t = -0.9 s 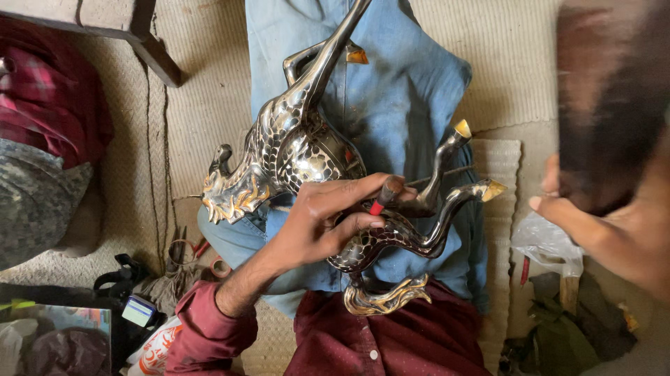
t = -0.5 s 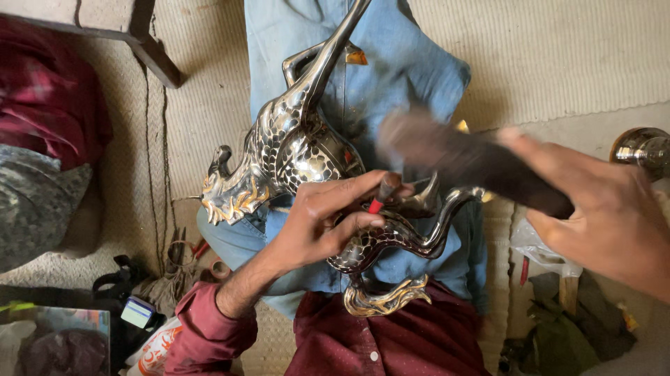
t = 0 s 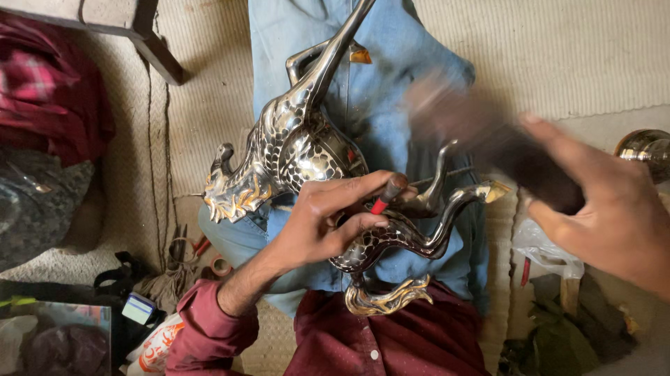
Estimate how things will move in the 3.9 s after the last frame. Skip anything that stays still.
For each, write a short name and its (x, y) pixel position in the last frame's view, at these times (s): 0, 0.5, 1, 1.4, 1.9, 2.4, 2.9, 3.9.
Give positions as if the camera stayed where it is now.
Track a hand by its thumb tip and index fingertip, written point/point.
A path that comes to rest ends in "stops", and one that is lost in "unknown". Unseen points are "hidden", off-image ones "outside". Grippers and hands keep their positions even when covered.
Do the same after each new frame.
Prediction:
dark wooden mallet: (494, 141) (497, 133) (465, 170) (492, 132) (487, 139) (472, 170) (481, 163) (618, 88)
left hand: (384, 226)/(393, 176) (381, 221)/(390, 169) (382, 224)/(391, 174) (380, 223)/(393, 172) (383, 225)/(390, 172) (382, 222)/(392, 175) (383, 225)/(395, 179) (393, 226)/(408, 177)
right hand: (527, 201)/(518, 118) (525, 198)/(514, 114) (527, 194)/(494, 133) (528, 185)/(521, 110) (527, 196)/(502, 114) (544, 198)/(524, 147) (528, 202)/(514, 123) (541, 189)/(549, 149)

